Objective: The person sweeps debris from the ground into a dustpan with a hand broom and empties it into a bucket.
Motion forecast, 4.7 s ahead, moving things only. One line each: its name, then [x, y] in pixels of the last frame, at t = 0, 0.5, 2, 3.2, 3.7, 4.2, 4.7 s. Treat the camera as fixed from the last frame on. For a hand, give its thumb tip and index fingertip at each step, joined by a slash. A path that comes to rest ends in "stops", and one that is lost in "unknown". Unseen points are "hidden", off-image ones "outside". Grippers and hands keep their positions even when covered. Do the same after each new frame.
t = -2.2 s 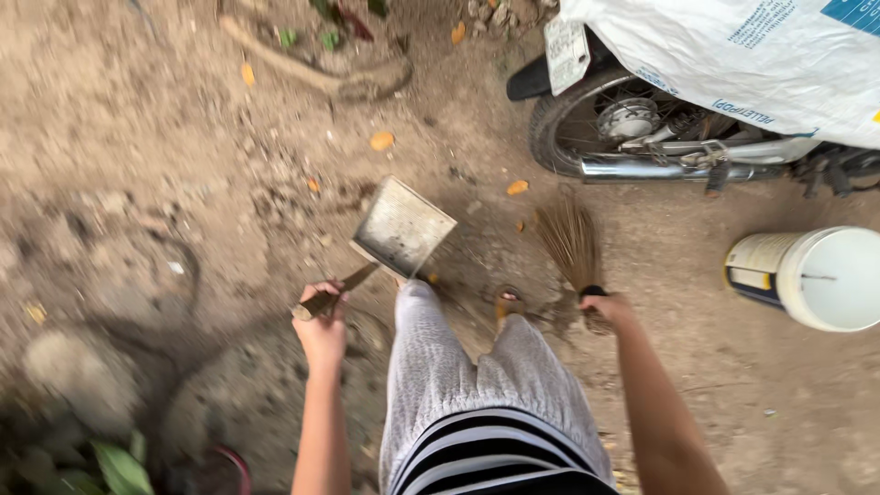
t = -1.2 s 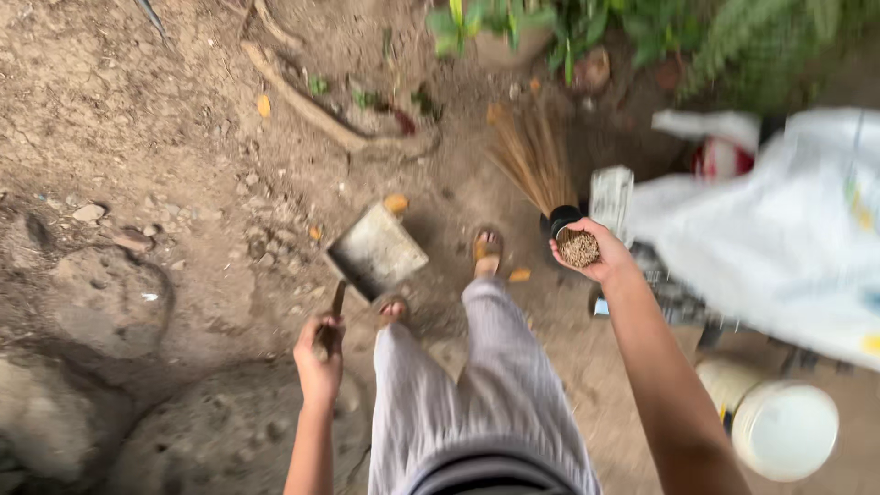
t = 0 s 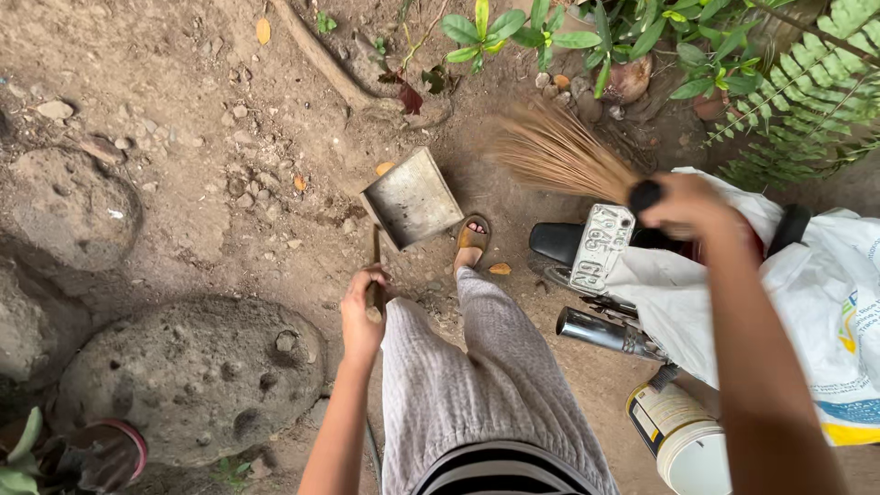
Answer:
brown stick hand broom: [594, 168] [593, 141] [512, 144] [491, 178] [489, 232] [376, 290] [290, 188]
metal dustpan with wooden handle: [410, 203] [407, 210] [335, 256] [288, 343] [290, 338] [265, 395] [166, 316]
left hand: [382, 291]/[380, 285] [384, 286]/[382, 280] [332, 323]/[325, 324] [290, 408]/[284, 413] [290, 418]/[281, 424] [252, 456]/[239, 464] [131, 367]/[116, 372]
right hand: [652, 227]/[656, 196] [625, 192]/[641, 179] [538, 228]/[554, 184] [527, 259]/[536, 221] [508, 290]/[509, 288] [426, 333]/[428, 337] [347, 228]/[341, 234]

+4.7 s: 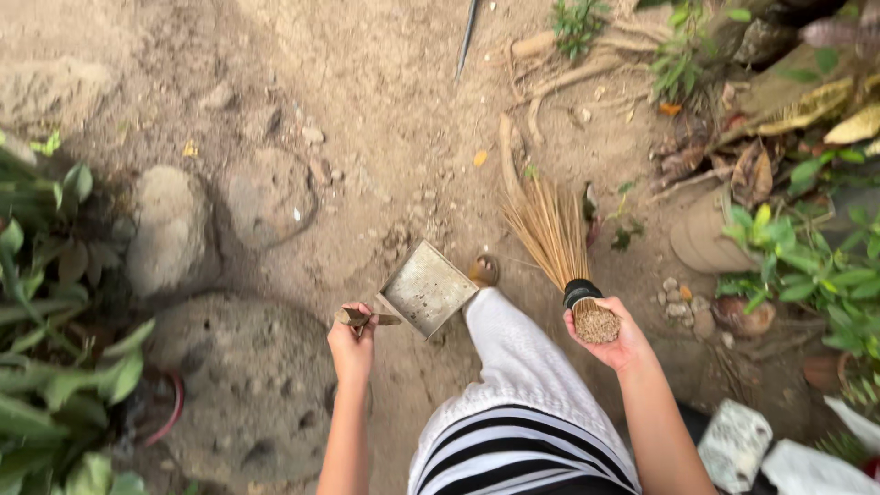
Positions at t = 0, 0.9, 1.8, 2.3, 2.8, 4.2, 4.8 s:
brown stick hand broom: [562, 252] [694, 98] [615, 100] [646, 95] [648, 109] [656, 72] [695, 76]
metal dustpan with wooden handle: [425, 292] [494, 22] [512, 9] [533, 17] [536, 19] [546, 33] [542, 35]
left hand: [373, 315]/[367, 311] [433, 36]/[430, 25] [455, 1]/outside [475, 6]/outside [482, 11]/[484, 0] [489, 18]/[492, 8] [489, 32]/[494, 21]
right hand: [597, 297]/[574, 301] [637, 136]/[646, 146] [608, 149]/[622, 158] [600, 126]/[616, 139] [595, 141]/[613, 154] [633, 105]/[638, 120] [653, 108]/[662, 123]

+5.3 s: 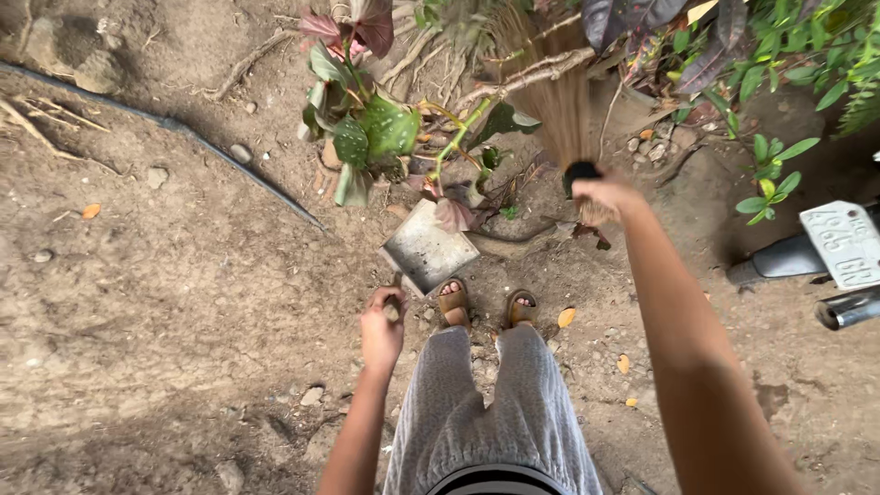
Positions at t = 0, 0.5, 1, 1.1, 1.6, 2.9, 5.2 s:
brown stick hand broom: [564, 117] [567, 143] [519, 203] [504, 209] [617, 313] [574, 386] [502, 371]
metal dustpan with wooden handle: [428, 250] [434, 255] [420, 270] [417, 276] [421, 285] [394, 362] [372, 302]
left hand: [406, 303]/[400, 297] [404, 309]/[397, 303] [386, 328]/[380, 326] [388, 331]/[380, 328] [391, 331]/[387, 323] [334, 408]/[323, 410] [291, 330]/[285, 326]
right hand: [578, 200]/[591, 174] [582, 233]/[597, 207] [535, 284]/[552, 241] [514, 287]/[532, 242] [614, 388]/[629, 365] [543, 401]/[534, 386] [503, 446]/[500, 434]

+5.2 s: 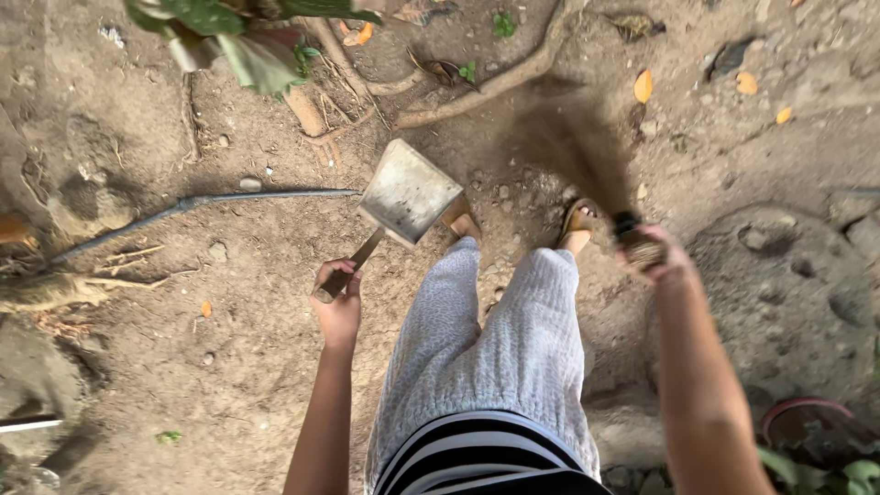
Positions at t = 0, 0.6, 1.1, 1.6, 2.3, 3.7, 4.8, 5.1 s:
brown stick hand broom: [591, 172] [593, 184] [370, 104] [313, 94] [373, 106] outside outside outside
metal dustpan with wooden handle: [408, 197] [438, 195] [346, 203] [325, 197] [339, 178] [508, 66] outside outside
left hand: [359, 272]/[349, 271] [381, 270]/[371, 268] [327, 278]/[317, 275] [325, 274]/[316, 271] [336, 256]/[327, 251] [503, 132]/[499, 118] [546, 95]/[545, 81] [581, 65]/[583, 48]
right hand: [643, 238]/[634, 232] [597, 213]/[588, 208] [406, 160]/[404, 170] [341, 141]/[354, 148] [373, 179]/[383, 182] [665, 25]/[646, 46] outside/[710, 1] outside

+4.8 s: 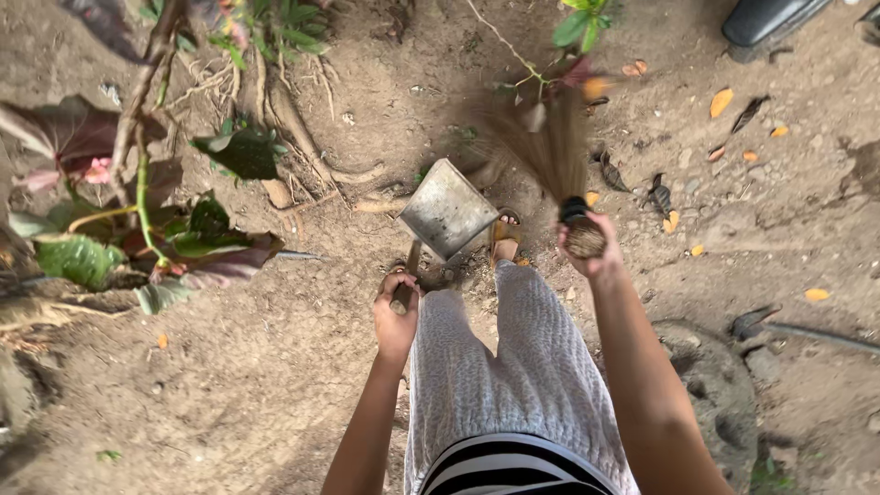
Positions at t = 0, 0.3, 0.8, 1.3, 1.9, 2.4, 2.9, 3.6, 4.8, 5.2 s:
brown stick hand broom: [557, 165] [599, 160] [641, 150] [611, 221] [623, 296] [647, 223] [645, 44] [702, 94] [875, 157] [814, 239]
metal dustpan with wooden handle: [445, 213] [479, 200] [536, 174] [540, 198] [508, 248] [540, 240] [608, 153] [680, 132] [783, 142] [828, 153]
left hand: [415, 292]/[412, 285] [440, 278]/[438, 271] [480, 256]/[484, 248] [479, 260]/[481, 255] [445, 285]/[444, 280] [480, 269]/[481, 263] [565, 227]/[565, 222] [620, 212]/[628, 202] [699, 186]/[712, 179] [731, 178]/[748, 170]
right hand: [585, 214]/[574, 214] [595, 218]/[574, 215] [659, 208]/[638, 207] [635, 282]/[614, 277] [627, 328]/[615, 320] [667, 279]/[632, 264] [651, 113]/[623, 120] [713, 153]/[676, 162] outside/[846, 205] [819, 303]/[765, 296]

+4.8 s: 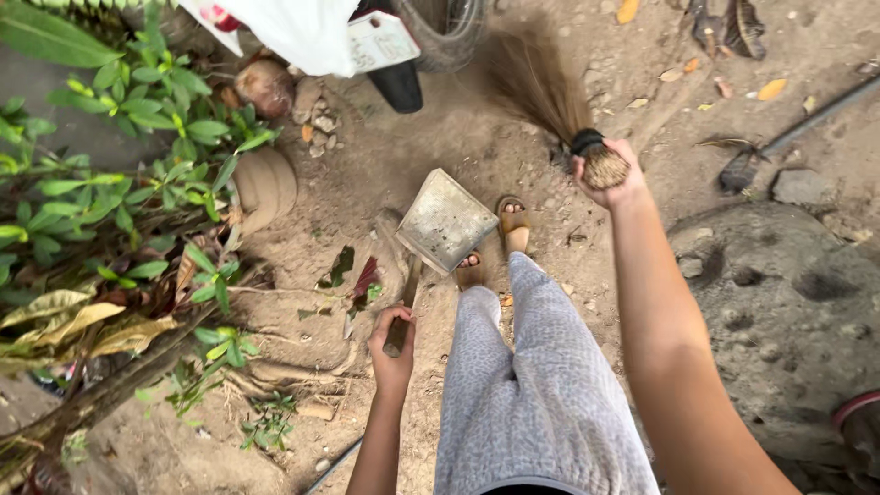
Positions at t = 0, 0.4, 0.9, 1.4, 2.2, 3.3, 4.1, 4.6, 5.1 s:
brown stick hand broom: [557, 107] [584, 204] [666, 194] [687, 186] [572, 360] [587, 312] [694, 209] [651, 190] [825, 136]
metal dustpan with wooden handle: [443, 224] [476, 201] [509, 198] [613, 169] [656, 194] [658, 299] [675, 197] [663, 110] [727, 73]
left hand: [412, 321]/[408, 318] [421, 302]/[415, 298] [443, 277]/[439, 276] [499, 231]/[491, 227] [576, 164]/[574, 156] [609, 248]/[617, 244] [593, 174]/[597, 166] [589, 138]/[594, 126] [650, 143]/[657, 133]
right hand: [604, 141]/[588, 146] [623, 266]/[607, 267] [634, 280]/[630, 277] [681, 257]/[655, 250] [581, 336]/[570, 324] [525, 320]/[514, 305] [635, 220]/[620, 212] [649, 244]/[636, 245] [778, 228]/[758, 233]

